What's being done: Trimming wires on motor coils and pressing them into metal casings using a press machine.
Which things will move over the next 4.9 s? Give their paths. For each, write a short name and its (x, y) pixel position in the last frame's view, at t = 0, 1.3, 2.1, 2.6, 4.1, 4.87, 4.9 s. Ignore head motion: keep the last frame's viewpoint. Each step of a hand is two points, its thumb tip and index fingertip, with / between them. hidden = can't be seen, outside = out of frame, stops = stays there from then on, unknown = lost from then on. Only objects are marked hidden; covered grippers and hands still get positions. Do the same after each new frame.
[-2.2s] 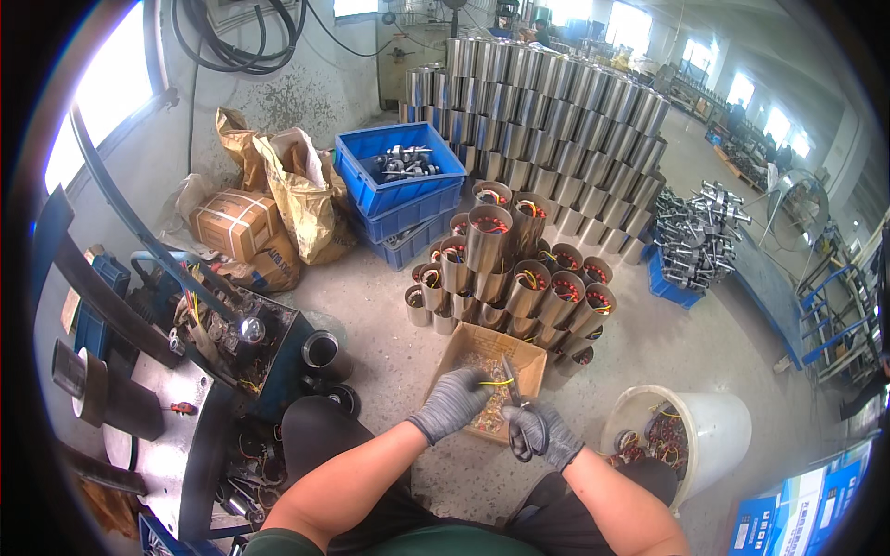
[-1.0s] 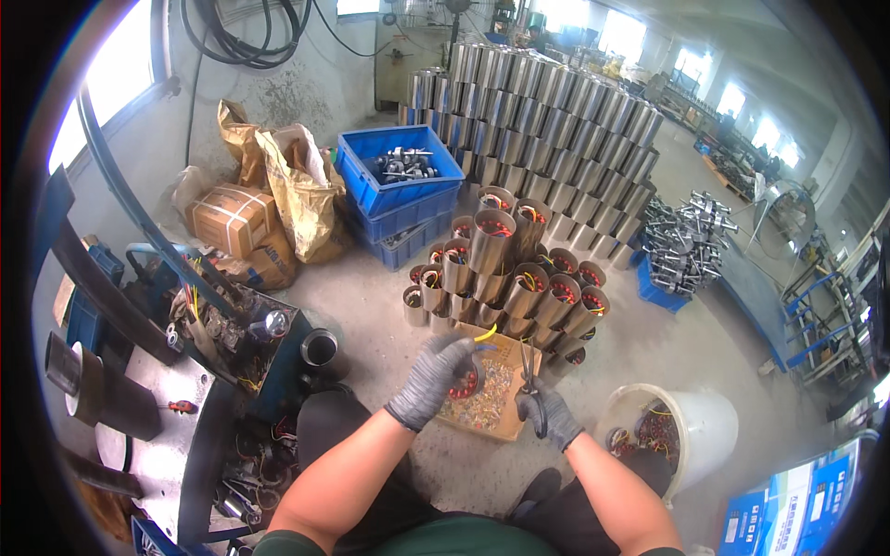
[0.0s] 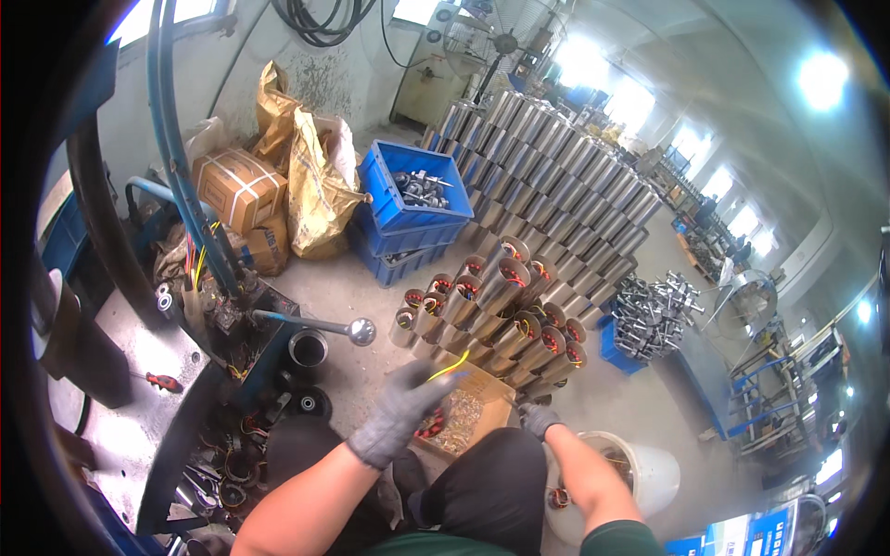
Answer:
scissors: (521, 411) (518, 511) hidden hidden hidden hidden hidden
motor coil with colored wires: (431, 420) (288, 431) (186, 478) (228, 535) (158, 433) (190, 446) (189, 447)
left hand: (450, 379)/(451, 383) (271, 419)/(270, 419) (124, 428)/(113, 394) (102, 493)/(97, 452) (196, 458)/(123, 408) (207, 480)/(157, 436) (208, 480)/(159, 437)
right hand: (517, 422)/(521, 412) (528, 518)/(529, 512) (472, 425)/(476, 424) (284, 461)/(254, 431) (173, 437)/(161, 430) (193, 415)/(170, 414) (193, 422)/(169, 413)

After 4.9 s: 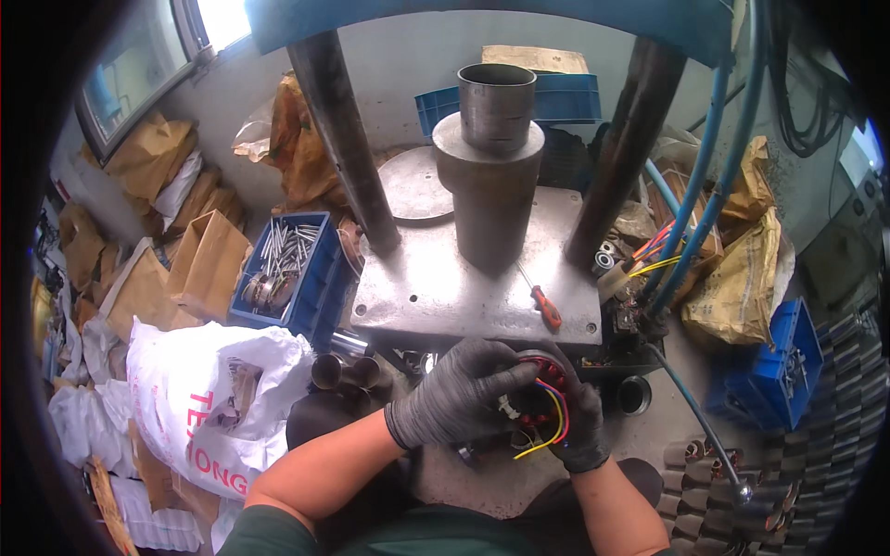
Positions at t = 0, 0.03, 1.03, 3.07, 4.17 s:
motor coil with colored wires: (540, 391) (539, 392) (542, 402) (532, 167) (497, 56)
left hand: (509, 416)/(539, 366) (510, 417)/(540, 369) (539, 410)/(553, 367) (530, 190)/(515, 144) (512, 76)/(481, 46)
right hand: (576, 383)/(539, 343) (573, 390)/(542, 343) (535, 433)/(559, 364) (505, 400)/(496, 374) (486, 441)/(478, 422)

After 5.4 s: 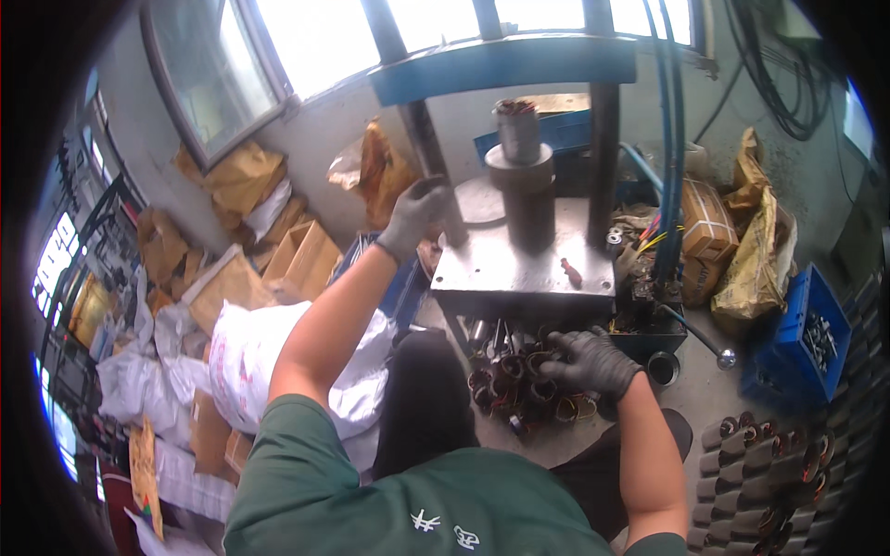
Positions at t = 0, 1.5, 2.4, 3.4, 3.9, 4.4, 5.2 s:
shiny steel motor casing: hidden (420, 410) (422, 415) (352, 279) (438, 147) (446, 101) (491, 85)
press lever with ball knob: (698, 335) (698, 335) hidden (709, 290) (696, 278) (684, 287) (686, 289)
left hand: (443, 192)/(443, 182) (431, 428)/(417, 407) (431, 438)/(416, 417) (323, 289)/(338, 278) (434, 151)/(447, 146) (451, 90)/(449, 99) (497, 76)/(482, 78)
right hand: (547, 372)/(554, 341) (520, 110)/(530, 100) (587, 167)/(580, 150) (755, 244)/(765, 229) (744, 220)/(750, 207) (741, 213)/(745, 204) (743, 213)/(744, 210)

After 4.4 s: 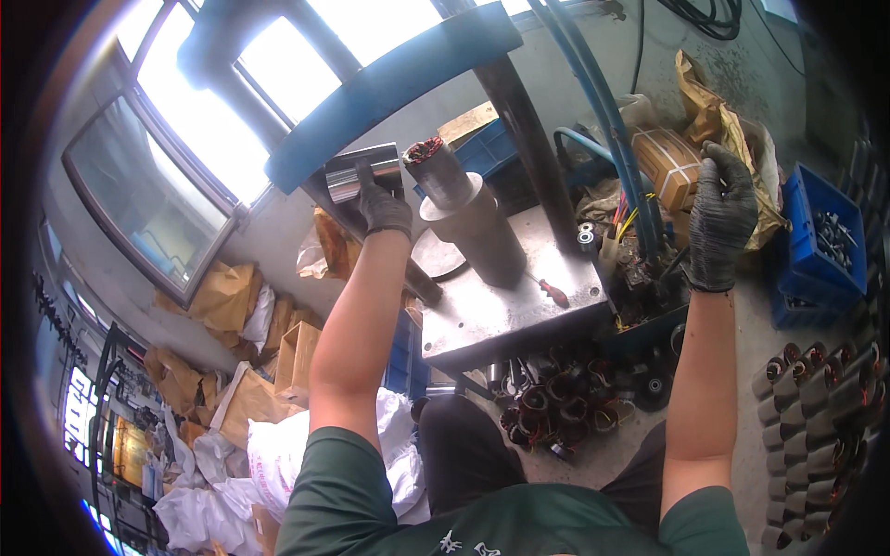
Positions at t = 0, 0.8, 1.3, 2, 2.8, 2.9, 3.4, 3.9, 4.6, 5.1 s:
shiny steel motor casing: (363, 172) (398, 136) (405, 122) (414, 127) (418, 127) (416, 129) (422, 139) (432, 140) (437, 140) (437, 150)
press lever with ball knob: (679, 260) (682, 261) (683, 264) (685, 289) (704, 338) (704, 338) (706, 339) (696, 260) (705, 339) (702, 336)
left hand: (361, 161)/(366, 167) (398, 125)/(388, 133) (420, 124)/(396, 124) (452, 158)/(421, 147) (456, 160)/(426, 149) (436, 154)/(423, 147) (435, 157)/(426, 151) (447, 159)/(437, 153) (417, 150)/(432, 137) (450, 157)/(430, 148)
right hand: (709, 160)/(710, 148) (710, 161)/(710, 156) (706, 174)/(701, 169) (700, 269)/(694, 242) (700, 416)/(712, 412) (704, 414)/(713, 408) (706, 409)/(714, 406) (703, 185)/(704, 173) (704, 422)/(706, 416) (697, 409)/(712, 412)

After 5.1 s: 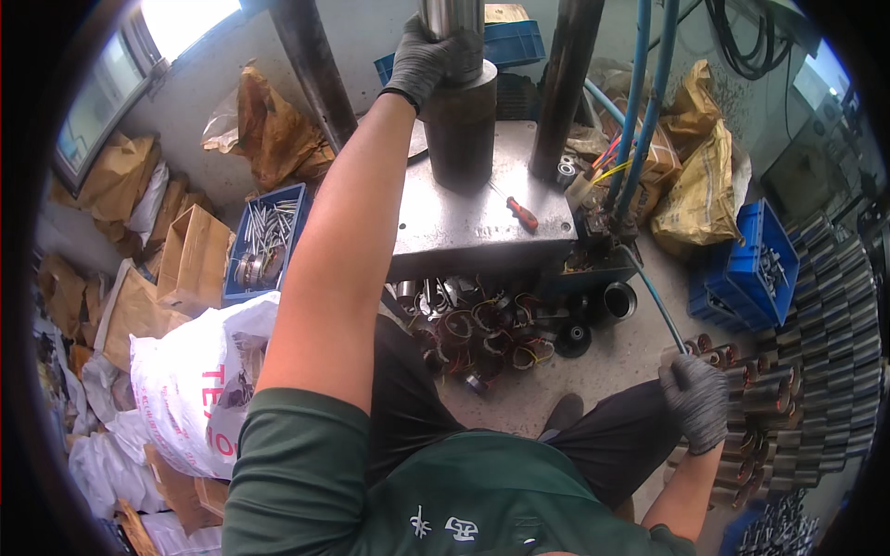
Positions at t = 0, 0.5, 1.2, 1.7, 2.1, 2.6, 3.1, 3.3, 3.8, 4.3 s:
shiny steel motor casing: (453, 19) (452, 27) (454, 38) (458, 44) (458, 46) (449, 49) (454, 47) (457, 47) (458, 43) (426, 29)
press lever with ball knob: (659, 303) (661, 305) (664, 299) (667, 302) (669, 295) (665, 294) (668, 297) (669, 295) (674, 287) (675, 200)
left hand: (468, 31)/(442, 15) (462, 35)/(438, 22) (467, 31)/(440, 22) (468, 37)/(440, 31) (471, 39)/(442, 32) (469, 42)/(441, 33) (470, 42)/(442, 32) (470, 44)/(442, 35) (471, 42)/(447, 32) (436, 45)/(417, 26)
right hand: (665, 372)/(677, 377) (666, 371)/(678, 376) (681, 371)/(678, 356) (685, 368)/(680, 358) (692, 359)/(685, 348) (690, 363)/(682, 350) (692, 363)/(683, 348) (691, 362)/(684, 349) (715, 326)/(707, 307) (690, 100)/(717, 94)

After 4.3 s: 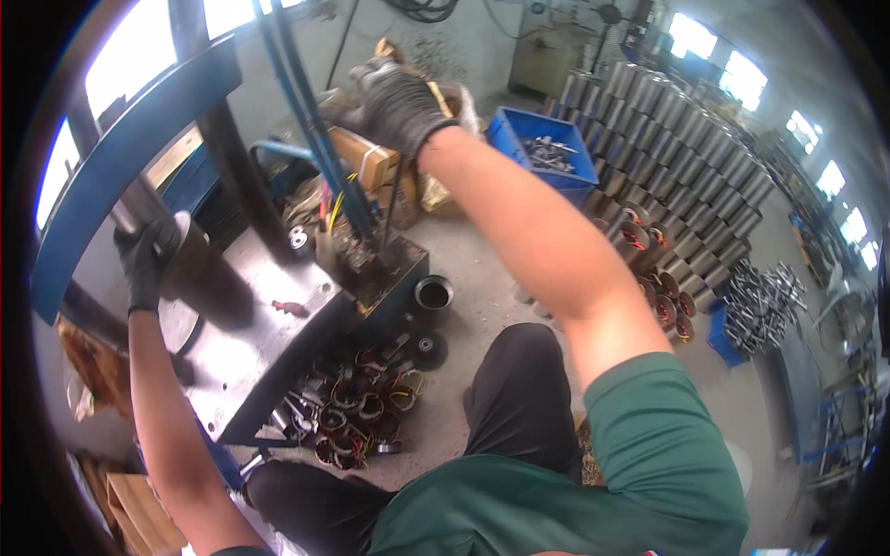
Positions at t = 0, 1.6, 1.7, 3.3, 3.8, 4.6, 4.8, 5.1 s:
motor coil with colored wires: hidden hidden hidden (277, 302) (523, 264) (650, 255) hidden hidden
shiny steel motor casing: (143, 213) (230, 343) (229, 343) (290, 310) (511, 283) (639, 271) (603, 259) hidden
press lever with ball knob: (394, 192) (448, 253) stops
left hand: (155, 222)/(137, 214) (236, 347)/(235, 346) (235, 347)/(234, 345) (308, 353)/(248, 303) (329, 363)/(329, 356) (338, 408)/(332, 394) (341, 410)/(332, 396) (348, 420)/(339, 411)
right hand: (328, 113)/(360, 79) (247, 394)/(221, 335) (247, 395)/(220, 337) (292, 303)/(277, 294) (538, 279)/(534, 282) (653, 261)/(647, 266) (627, 282)/(625, 277) (525, 317)/(510, 282)

